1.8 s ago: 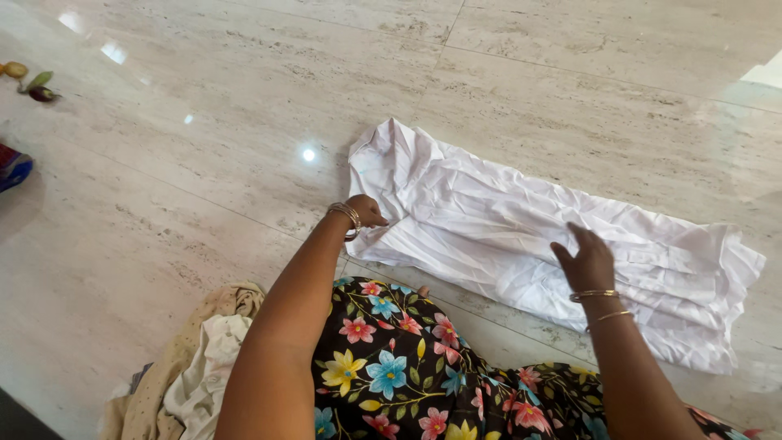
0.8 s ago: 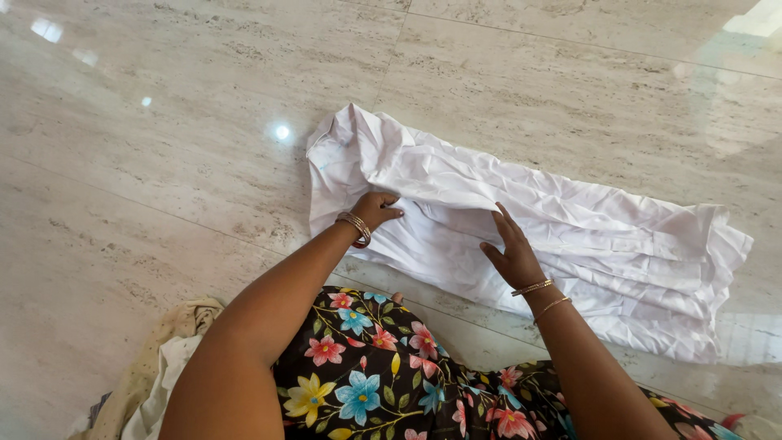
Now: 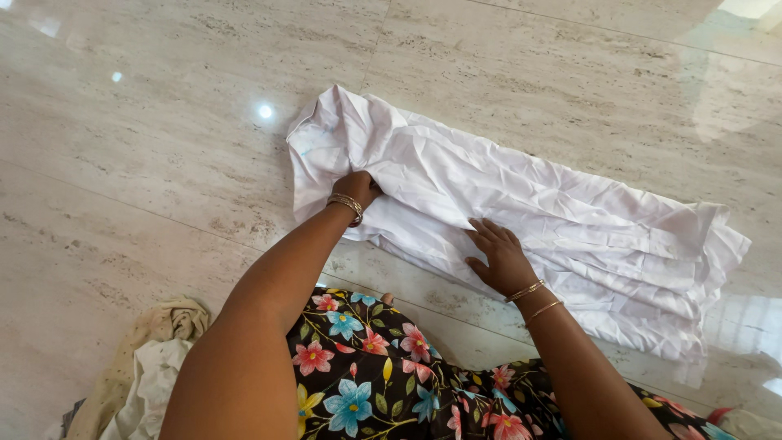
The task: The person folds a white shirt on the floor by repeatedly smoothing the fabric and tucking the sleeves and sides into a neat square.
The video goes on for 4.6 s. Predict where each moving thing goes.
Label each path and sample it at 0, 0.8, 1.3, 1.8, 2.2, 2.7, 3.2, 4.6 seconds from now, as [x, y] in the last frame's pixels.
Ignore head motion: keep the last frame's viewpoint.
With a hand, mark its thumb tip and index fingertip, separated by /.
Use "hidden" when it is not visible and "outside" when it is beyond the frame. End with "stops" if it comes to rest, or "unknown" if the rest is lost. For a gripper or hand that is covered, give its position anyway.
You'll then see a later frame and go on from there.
white shirt: [511, 224] [514, 242] [515, 246] [515, 241] [510, 237] [512, 237] [518, 245] [505, 244]
left hand: [383, 192]/[375, 187] [348, 272]/[327, 253] [360, 216]/[357, 211] [373, 221]/[364, 210] [386, 195]/[389, 191] [376, 229]/[376, 196] [345, 228]/[333, 206] [332, 252]/[354, 187]
right hand: [469, 261]/[466, 231] [464, 284]/[461, 257] [463, 284]/[461, 257] [461, 284]/[458, 255] [458, 284]/[456, 252] [459, 284]/[456, 252] [460, 287]/[458, 257] [464, 290]/[464, 265]

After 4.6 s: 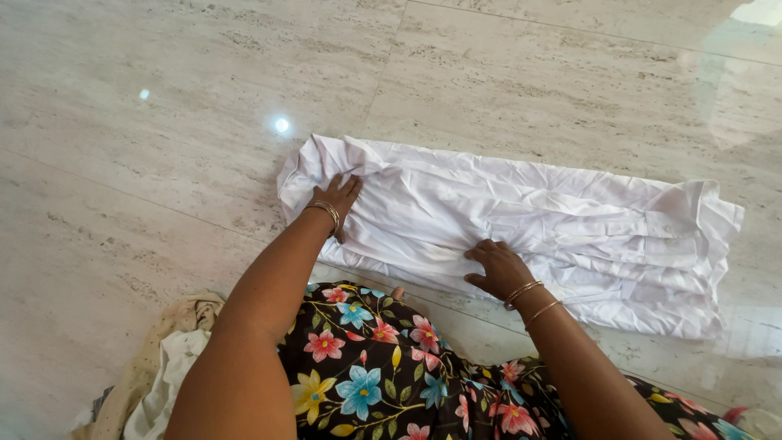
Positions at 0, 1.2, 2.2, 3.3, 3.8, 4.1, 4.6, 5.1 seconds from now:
white shirt: [507, 235] [491, 218] [472, 214] [460, 232] [462, 229] [457, 227] [452, 222] [462, 222]
left hand: [339, 245]/[359, 182] [397, 217]/[394, 187] [492, 255]/[469, 223] [515, 281]/[509, 224] [517, 281]/[510, 223] unknown
right hand: [468, 279]/[468, 256] [504, 236]/[503, 221] [605, 263]/[610, 233] [716, 245]/[715, 242] [629, 223]/[635, 195] [721, 243]/[752, 251] [647, 257]/[682, 265] [665, 247]/[690, 228]

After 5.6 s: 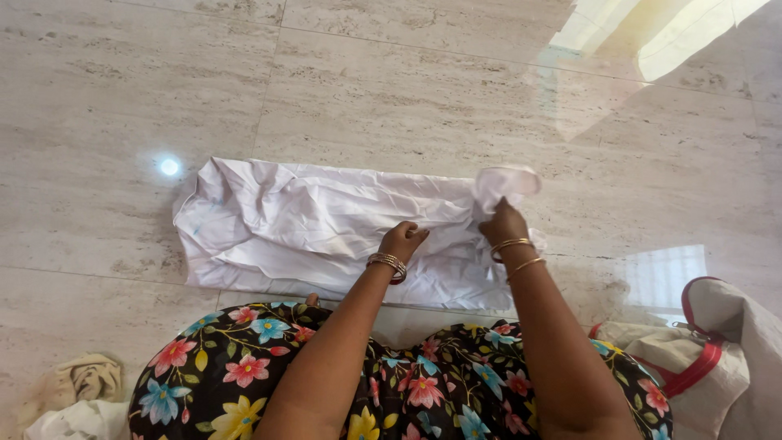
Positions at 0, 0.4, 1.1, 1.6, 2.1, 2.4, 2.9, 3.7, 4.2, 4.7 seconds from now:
white shirt: [354, 235] [340, 235] [330, 236] [335, 235] [334, 235] [335, 234] [333, 231] [336, 231] stops
left hand: [427, 233]/[415, 228] [424, 231]/[417, 227] [427, 215]/[424, 205] [421, 229]/[409, 224] [444, 253]/[439, 244] [414, 222]/[403, 214] [418, 220]/[411, 231] [411, 232]/[407, 233] [442, 262]/[421, 225] [437, 263]/[417, 224]
right hand: [481, 227]/[499, 203] [457, 201]/[452, 197] [456, 215]/[458, 207] [445, 231]/[446, 216] [452, 245]/[448, 224] [448, 219]/[449, 210] [443, 224]/[443, 215] [448, 216]/[446, 206] [435, 226]/[452, 198] [440, 219]/[452, 196]

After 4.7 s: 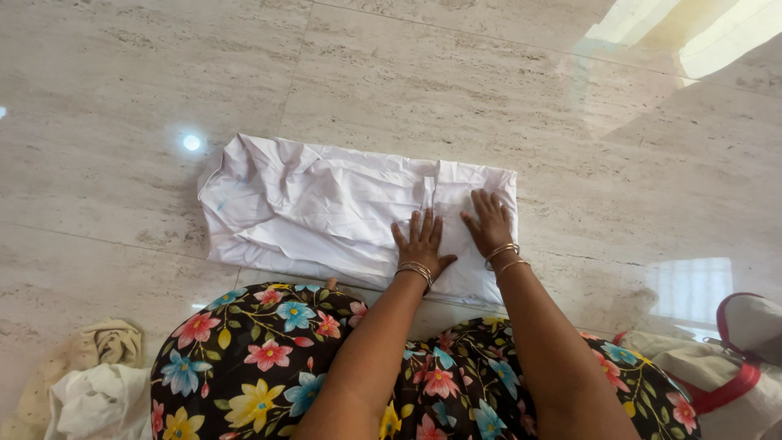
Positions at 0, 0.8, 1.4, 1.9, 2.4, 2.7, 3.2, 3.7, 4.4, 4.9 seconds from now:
white shirt: [360, 218] [419, 223] [389, 222] [385, 224] [390, 224] [410, 223] [412, 224] [412, 225] [408, 222] [438, 223]
left hand: [457, 258]/[439, 216] [419, 212]/[437, 215] [440, 221]/[443, 218] [439, 228]/[436, 214] [445, 223]/[444, 232] [450, 221]/[460, 233] [413, 211]/[434, 218] [452, 226]/[444, 202] [427, 233]/[415, 215] [431, 214]/[451, 231]
right hand: [463, 213]/[478, 190] [547, 231]/[561, 226] [467, 225]/[482, 199] [455, 245]/[461, 214] [490, 236]/[502, 247] [500, 232]/[511, 228] [457, 238]/[473, 214] [487, 222]/[496, 208] [479, 216]/[484, 228] [459, 226]/[484, 208]

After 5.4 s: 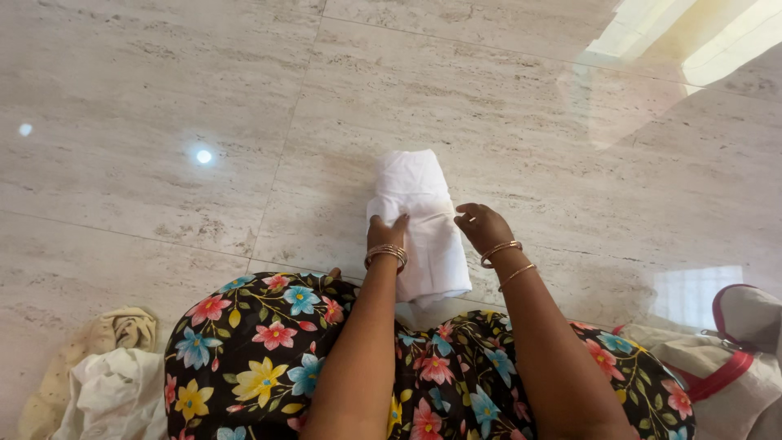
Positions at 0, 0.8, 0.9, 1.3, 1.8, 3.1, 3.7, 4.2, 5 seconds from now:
white shirt: [419, 227] [424, 245] [427, 248] [428, 254] [424, 246] [431, 225] [437, 236] [439, 232] [436, 237]
left hand: [408, 215]/[380, 220] [416, 214]/[398, 194] [429, 225]/[410, 204] [411, 232]/[385, 216] [374, 221]/[346, 238] [382, 211]/[369, 224] [388, 244]/[377, 239] [433, 212]/[422, 201] [427, 223]/[420, 217]
right hand: [456, 220]/[459, 211] [442, 222]/[444, 227] [449, 215]/[447, 208] [437, 236]/[451, 207] [472, 213]/[481, 218] [474, 214]/[483, 232] [497, 227]/[508, 225] [458, 205]/[463, 202] [441, 224]/[442, 227]

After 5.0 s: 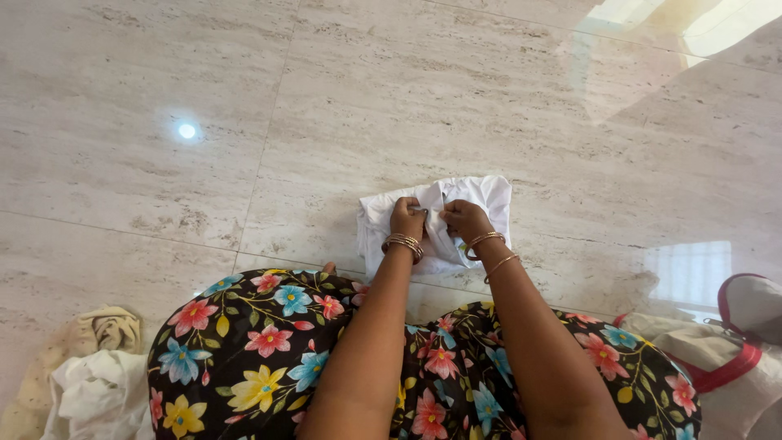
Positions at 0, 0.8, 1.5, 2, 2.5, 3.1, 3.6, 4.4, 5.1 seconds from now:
left hand: [426, 212]/[418, 205] [437, 231]/[429, 222] [428, 219]/[422, 235] [407, 208]/[407, 223] [435, 214]/[421, 193] [448, 244]/[448, 250] [429, 210]/[405, 182] [457, 245]/[444, 204] [453, 248]/[444, 203]
right hand: [440, 213]/[441, 216] [477, 196]/[483, 189] [464, 210]/[472, 187] [461, 252]/[459, 251] [480, 235]/[465, 233] [499, 218]/[479, 222] [473, 214]/[491, 184] [481, 212]/[474, 200] [482, 206]/[483, 199]

